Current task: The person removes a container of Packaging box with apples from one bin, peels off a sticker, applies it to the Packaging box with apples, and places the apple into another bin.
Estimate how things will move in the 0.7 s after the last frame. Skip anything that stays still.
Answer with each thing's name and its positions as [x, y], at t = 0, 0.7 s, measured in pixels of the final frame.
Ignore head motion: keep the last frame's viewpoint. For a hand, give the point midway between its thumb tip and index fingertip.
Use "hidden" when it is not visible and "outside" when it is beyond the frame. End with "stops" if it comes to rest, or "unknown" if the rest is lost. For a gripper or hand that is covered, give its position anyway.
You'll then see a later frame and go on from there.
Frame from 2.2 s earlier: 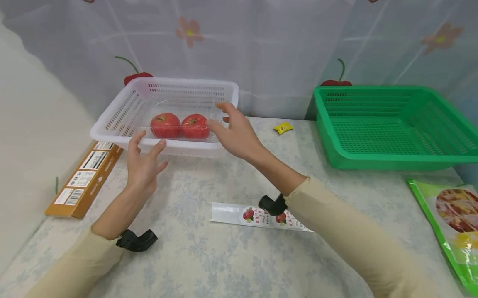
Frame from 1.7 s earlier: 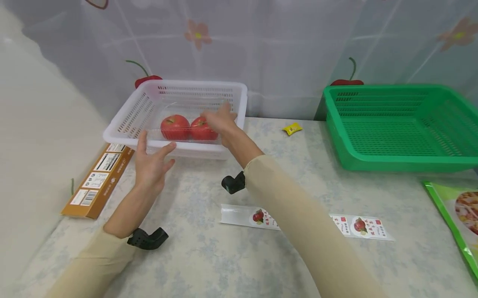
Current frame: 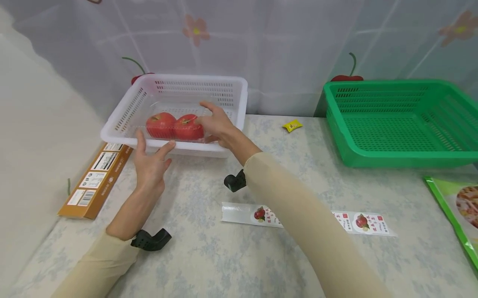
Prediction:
clear plastic box with two apples: [176, 121] [174, 100]
right hand: [199, 111] [209, 93]

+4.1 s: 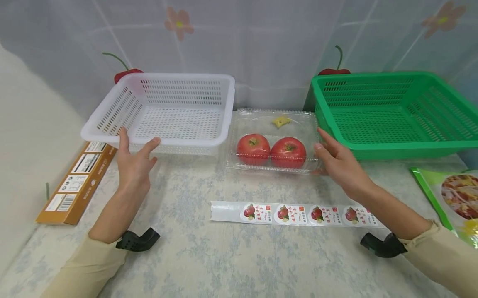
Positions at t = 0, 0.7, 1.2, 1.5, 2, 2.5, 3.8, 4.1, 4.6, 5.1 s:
apple label sticker: [256, 213] [256, 213] [256, 213] [256, 213] [253, 212] [252, 213] [258, 212] [265, 213] [277, 203] [278, 148]
left hand: [140, 131] [164, 143] [232, 205] [233, 212] stops
right hand: [318, 136] [289, 194] [251, 209] [251, 213] [251, 215] [250, 215] [258, 213] [266, 213] [283, 198] [286, 147]

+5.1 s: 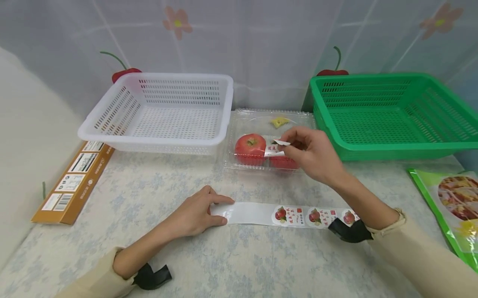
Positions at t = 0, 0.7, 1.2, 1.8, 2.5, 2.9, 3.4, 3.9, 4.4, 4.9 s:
apple label sticker: [276, 148] [272, 138] stops
left hand: [232, 213] [231, 202] [237, 163] [242, 164] stops
right hand: [284, 147] [277, 136] [276, 137] [281, 135] [268, 136] [269, 135] [272, 138] [271, 135] [276, 130] [281, 138]

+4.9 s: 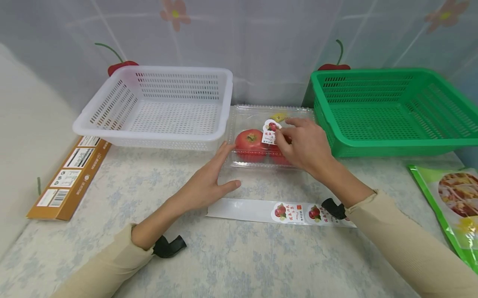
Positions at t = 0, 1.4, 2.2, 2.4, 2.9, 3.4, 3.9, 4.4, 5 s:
right hand: [281, 134] [270, 151] [263, 152] [266, 151] [277, 150] [271, 144] [279, 147] [272, 132] [281, 139]

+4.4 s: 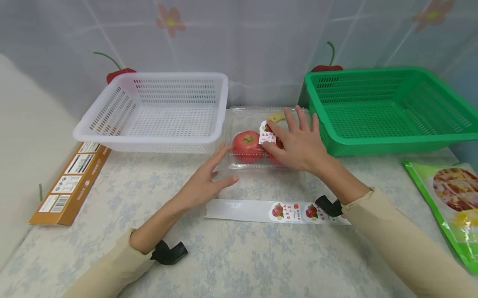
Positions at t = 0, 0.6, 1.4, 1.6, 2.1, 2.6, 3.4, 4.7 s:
clear plastic box with two apples: [267, 139] [268, 143] [268, 143] [268, 143] [269, 144] [270, 143] [271, 143] [325, 98]
apple label sticker: [267, 133] [268, 138] [268, 137] [268, 137] [269, 137] [269, 137] [270, 137] [318, 88]
left hand: [237, 160] [234, 143] [234, 145] [234, 145] [234, 146] [234, 145] [236, 145] [270, 106]
right hand: [269, 133] [277, 139] [274, 142] [276, 149] [298, 136] unknown

